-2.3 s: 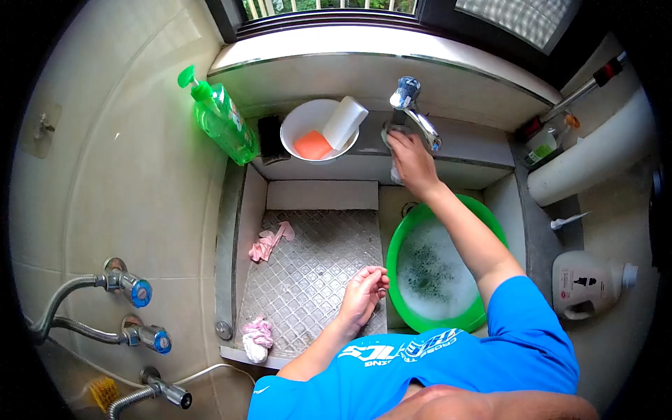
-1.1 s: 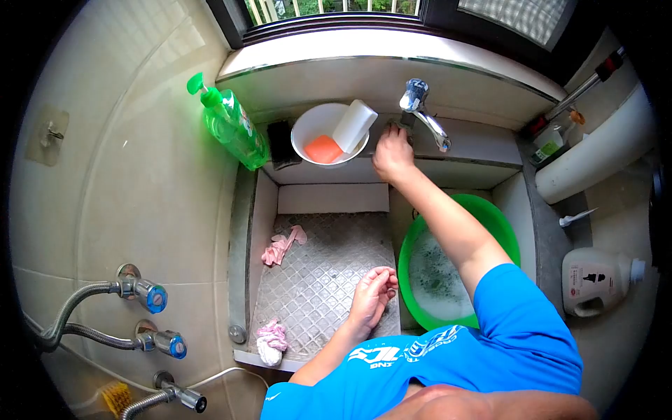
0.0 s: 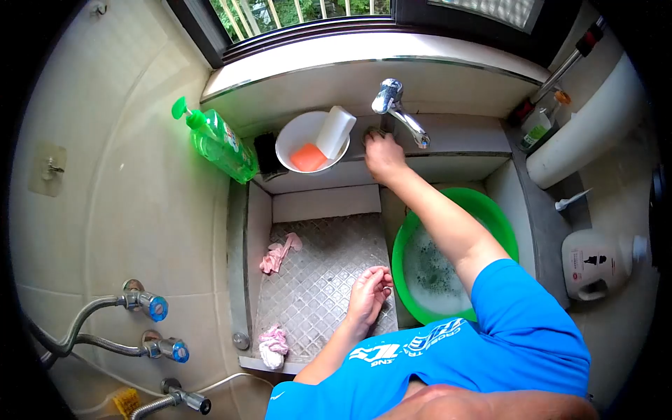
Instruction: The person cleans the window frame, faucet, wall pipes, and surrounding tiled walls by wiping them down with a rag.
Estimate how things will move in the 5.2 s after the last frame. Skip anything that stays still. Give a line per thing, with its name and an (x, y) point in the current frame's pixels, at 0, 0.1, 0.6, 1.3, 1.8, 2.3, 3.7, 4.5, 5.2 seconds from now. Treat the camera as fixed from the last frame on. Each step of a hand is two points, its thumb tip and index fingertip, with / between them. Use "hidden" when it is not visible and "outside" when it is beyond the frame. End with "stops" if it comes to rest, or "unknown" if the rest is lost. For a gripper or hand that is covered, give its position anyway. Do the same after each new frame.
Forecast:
gray-green and white rag: (373, 134) (379, 152) (409, 129) (398, 128) (398, 133) (402, 131) (460, 248) (451, 278) (442, 290)
white bowl with soap bars: (312, 142) (312, 142) (312, 142) (312, 142) (312, 142) (312, 142) (312, 142) (328, 177) (466, 131)
left hand: (379, 272)/(385, 270) (379, 272)/(384, 271) (373, 272)/(380, 270) (361, 269)/(367, 267) (363, 270)/(369, 268) (369, 270)/(375, 269) (360, 258)/(364, 250) (318, 202)/(317, 190) (454, 140)/(451, 142)
right hand: (373, 156)/(372, 145) (380, 162)/(377, 146) (406, 99)/(403, 99) (387, 102)/(384, 106) (394, 114)/(392, 115) (396, 98)/(389, 105) (470, 224)/(455, 230) (452, 263)/(445, 262) (438, 282)/(439, 277)

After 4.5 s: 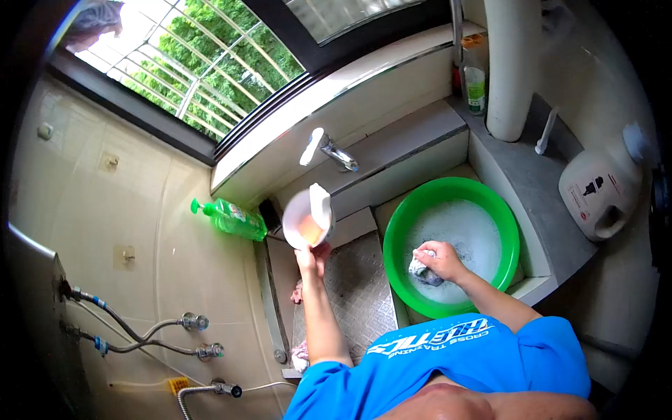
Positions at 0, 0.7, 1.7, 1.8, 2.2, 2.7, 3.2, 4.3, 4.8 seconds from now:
gray-green and white rag: (424, 268) (425, 281) (422, 280) (421, 280) (421, 279) (425, 273) (340, 223) (301, 177) (335, 190)
white bowl with soap bars: (309, 218) (405, 131) stops
black scrub brush: (270, 214) (270, 214) (267, 210) (267, 210) (323, 200) (364, 165) stops
left hand: (307, 239)/(307, 230) (393, 147)/(397, 147) (285, 215)/(264, 210) (284, 217)/(262, 212) (332, 213)/(315, 201) (391, 196)/(375, 181) (345, 229)/(328, 212) (304, 180)/(295, 171) (337, 198)/(335, 189)
right hand: (415, 254)/(417, 255) (413, 275)/(421, 270) (413, 276)/(420, 269) (413, 275)/(419, 268) (413, 276)/(420, 269) (416, 266)/(422, 260) (385, 251)/(385, 231) (391, 265)/(389, 264) (392, 266)/(390, 265)

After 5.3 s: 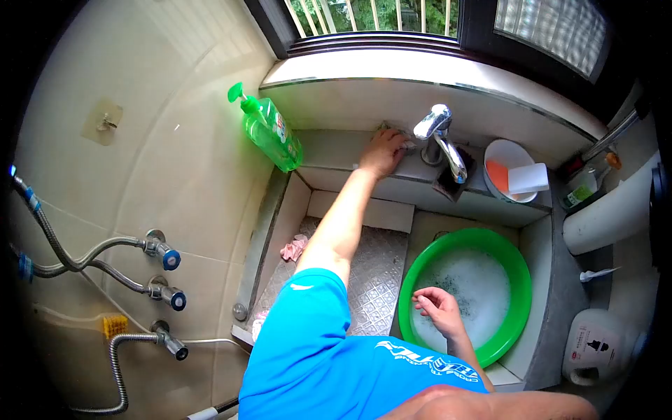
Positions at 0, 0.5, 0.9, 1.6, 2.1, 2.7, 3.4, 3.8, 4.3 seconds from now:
gray-green and white rag: (393, 134) (320, 101) (360, 128) (312, 125) (309, 123) (370, 99) (394, 117) (328, 96) (313, 62)
left hand: (402, 153)/(406, 137) (332, 102)/(320, 102) (381, 134)/(379, 113) (332, 123)/(314, 118) (328, 123)/(314, 122) (392, 123)/(389, 105) (417, 139)/(419, 121) (343, 112)/(340, 95) (329, 64)/(326, 65)
right hand: (420, 298)/(416, 294) (416, 302)/(414, 297) (412, 303)/(409, 299) (414, 301)/(409, 298) (403, 304)/(398, 302) (414, 301)/(407, 299) (420, 300)/(414, 297) (419, 299)/(413, 297) (412, 301)/(405, 300)

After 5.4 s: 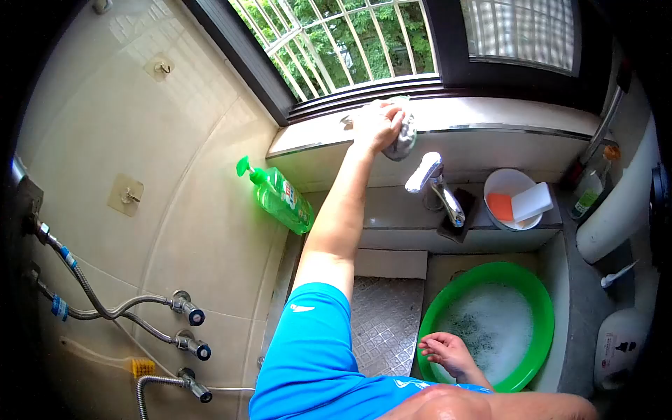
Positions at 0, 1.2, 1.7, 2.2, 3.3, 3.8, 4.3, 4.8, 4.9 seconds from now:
gray-green and white rag: (394, 128) (492, 121) (417, 123) (375, 218) (391, 250) (267, 201) (286, 196) (288, 188) (298, 197)
green pump bottle: (282, 201) (282, 201) (282, 201) (282, 201) (382, 193) (397, 190) stops
left hand: (401, 115)/(398, 110) (502, 113)/(493, 106) (422, 116)/(421, 112) (365, 185)/(360, 201) (399, 224)/(373, 215) (295, 205)/(289, 199) (277, 197)/(278, 192) (291, 203)/(291, 190) (300, 207)/(300, 194)
right hand: (429, 340)/(423, 340) (440, 333)/(433, 334) (447, 329)/(441, 329) (443, 331)/(438, 331) (441, 332)/(436, 332) (443, 330)/(438, 330) (446, 329)/(442, 328) (453, 325)/(449, 324) (454, 325)/(450, 324)

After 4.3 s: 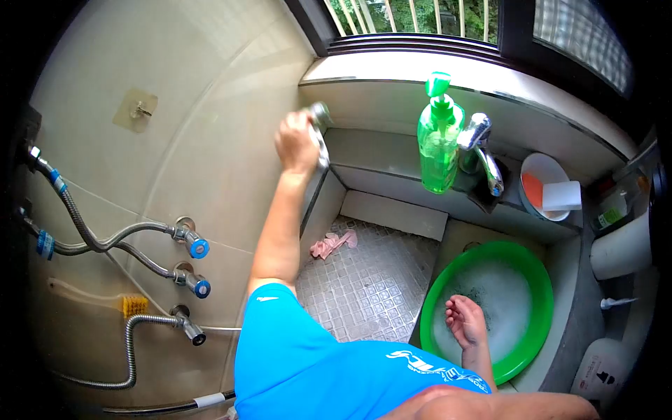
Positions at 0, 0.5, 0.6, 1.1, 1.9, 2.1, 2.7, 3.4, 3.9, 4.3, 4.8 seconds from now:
gray-green and white rag: (317, 126) (317, 121) (325, 132) (324, 110) (372, 132) (329, 111) (379, 121) (368, 111) (265, 64) (264, 87) (240, 107)
left hand: (307, 125)/(309, 120) (318, 136)/(320, 123) (327, 142)/(328, 129) (323, 112)/(311, 108) (366, 133)/(364, 125) (336, 115)/(327, 118) (380, 128)/(370, 112) (378, 119)/(355, 106) (275, 73)/(265, 66) (264, 96)/(254, 85) (243, 117)/(230, 104)

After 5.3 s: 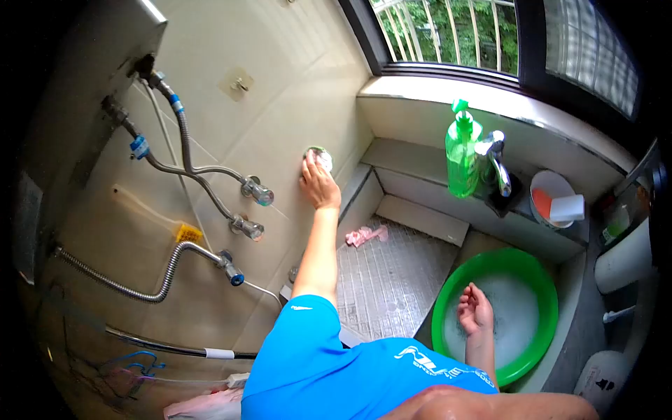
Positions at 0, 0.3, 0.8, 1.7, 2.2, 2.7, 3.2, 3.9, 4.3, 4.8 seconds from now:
gray-green and white rag: (320, 159) (345, 189) (365, 171) (307, 272) (309, 303) (278, 319) (299, 295) (294, 274) (309, 269) (301, 274)
round metal drain plug: (294, 274) (294, 274) (294, 274) (294, 274) (294, 274) (297, 280) (325, 296) (328, 295) (327, 293) (363, 292)
left hand: (323, 165)/(315, 154) (341, 188)/(339, 183) (366, 180)/(371, 168) (305, 277)/(301, 267) (308, 305)/(301, 296) (281, 317)/(274, 311) (300, 299)/(298, 293) (297, 279)/(296, 273) (314, 276)/(315, 266) (306, 281)/(303, 272)
right hand: (474, 286)/(470, 286) (474, 287)/(470, 285) (472, 288)/(468, 285) (458, 289)/(453, 288) (339, 287)/(338, 281) (298, 289)/(292, 278) (321, 304)/(319, 291) (324, 303)/(322, 290) (323, 302)/(322, 288) (355, 295)/(361, 287)

